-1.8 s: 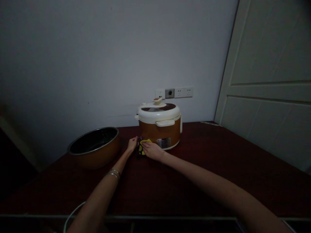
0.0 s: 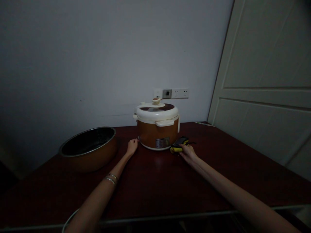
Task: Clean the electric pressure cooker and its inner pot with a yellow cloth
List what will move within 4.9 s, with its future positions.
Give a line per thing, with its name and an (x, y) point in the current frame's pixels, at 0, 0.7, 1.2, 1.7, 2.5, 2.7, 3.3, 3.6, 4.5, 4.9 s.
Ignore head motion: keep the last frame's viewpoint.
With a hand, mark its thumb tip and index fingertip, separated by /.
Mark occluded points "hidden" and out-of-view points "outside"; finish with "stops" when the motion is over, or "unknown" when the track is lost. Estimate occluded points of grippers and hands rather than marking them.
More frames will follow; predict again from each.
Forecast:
yellow cloth with black trim: (179, 145) (144, 135) (149, 137) (146, 130) (146, 121) (143, 112) (149, 112) (165, 111) (165, 138) (176, 134)
right hand: (179, 140)/(177, 140) (147, 139)/(143, 135) (148, 145)/(139, 139) (143, 144)/(136, 130) (187, 146)/(185, 138) (191, 145)/(188, 140) (191, 148)/(186, 145) (191, 149)/(186, 145) (190, 149)/(187, 148) (190, 149)/(187, 148)

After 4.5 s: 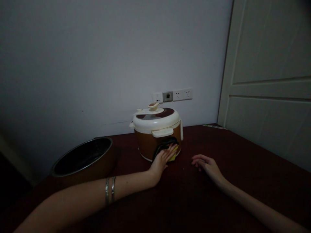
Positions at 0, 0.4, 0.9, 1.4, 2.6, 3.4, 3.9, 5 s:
yellow cloth with black trim: (167, 149) (179, 143) (167, 153) (177, 147) (143, 153) hidden hidden (173, 143)
left hand: (168, 161)/(178, 150) (180, 156)/(184, 148) (166, 164)/(176, 161) (180, 163)/(183, 156) (143, 152)/(137, 147) unknown

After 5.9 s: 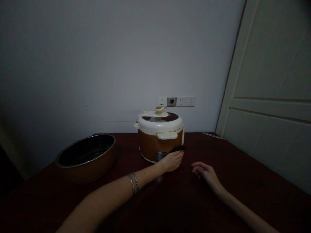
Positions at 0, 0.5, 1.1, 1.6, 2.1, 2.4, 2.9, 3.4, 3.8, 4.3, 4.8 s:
yellow cloth with black trim: (177, 150) (182, 130) (182, 132) (183, 129) (175, 148) (168, 154) (152, 143) (144, 123) (150, 119) (177, 119) (172, 120)
left hand: (180, 162)/(183, 158) (185, 142)/(188, 136) (184, 144)/(186, 137) (185, 141)/(188, 133) (175, 157)/(182, 150) (167, 163)/(175, 157) (154, 151)/(159, 145) (146, 125)/(145, 115) (154, 121)/(155, 114) (183, 121)/(182, 120) (180, 123)/(180, 118)

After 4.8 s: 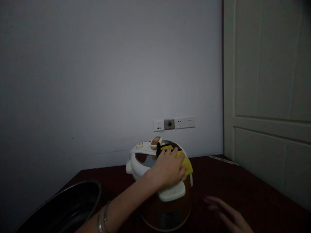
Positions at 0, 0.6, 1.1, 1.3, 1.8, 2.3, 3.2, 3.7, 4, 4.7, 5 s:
yellow cloth with black trim: (175, 160) (154, 164) (134, 152) (135, 147) (145, 143) (144, 149) (151, 162) (161, 170) (173, 154) (169, 144) (167, 148)
left hand: (186, 168)/(185, 156) (160, 170)/(162, 157) (134, 148)/(137, 146) (137, 142)/(141, 146) (150, 141)/(152, 144) (149, 154)/(153, 145) (160, 169)/(165, 160) (161, 149)/(166, 143) (132, 150)/(134, 145) (130, 154)/(132, 151) (131, 154)/(133, 152)
right hand: (213, 202)/(205, 192) (196, 165)/(191, 158) (194, 169)/(189, 162) (194, 170)/(189, 162) (193, 170)/(189, 162) (194, 170)/(189, 162) (198, 165)/(192, 155) (174, 181)/(166, 163) (177, 158)/(174, 155) (165, 146)/(162, 144) (166, 149)/(163, 146)

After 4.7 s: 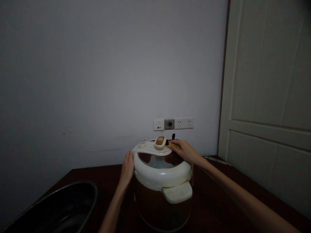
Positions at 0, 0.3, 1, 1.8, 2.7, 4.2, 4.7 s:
yellow cloth with black trim: (173, 144) (171, 148) (157, 159) (164, 136) (159, 133) (157, 144) (163, 135)
right hand: (169, 146)/(165, 144) (171, 149)/(166, 146) (152, 166)/(145, 162) (161, 130)/(158, 132) (160, 129)/(161, 133) (151, 149)/(152, 152) (164, 126)/(165, 130)

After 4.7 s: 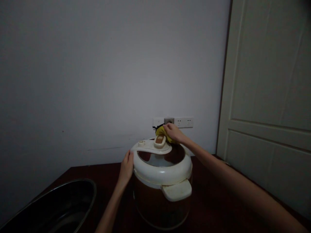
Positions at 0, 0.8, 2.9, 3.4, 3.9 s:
yellow cloth with black trim: (163, 133) (166, 137) (163, 185) hidden hidden
left hand: (132, 152)/(134, 149) (132, 153)/(135, 150) (123, 156)/(128, 152) (124, 152)/(124, 143) (168, 110)/(181, 103)
right hand: (165, 125)/(165, 129) (164, 129)/(164, 132) (153, 218)/(155, 222) unknown

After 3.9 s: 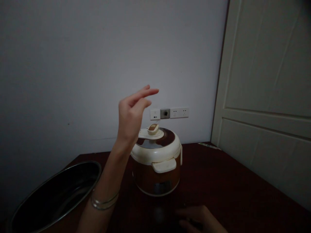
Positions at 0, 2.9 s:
left hand: (147, 99)/(156, 92) (132, 131)/(132, 143)

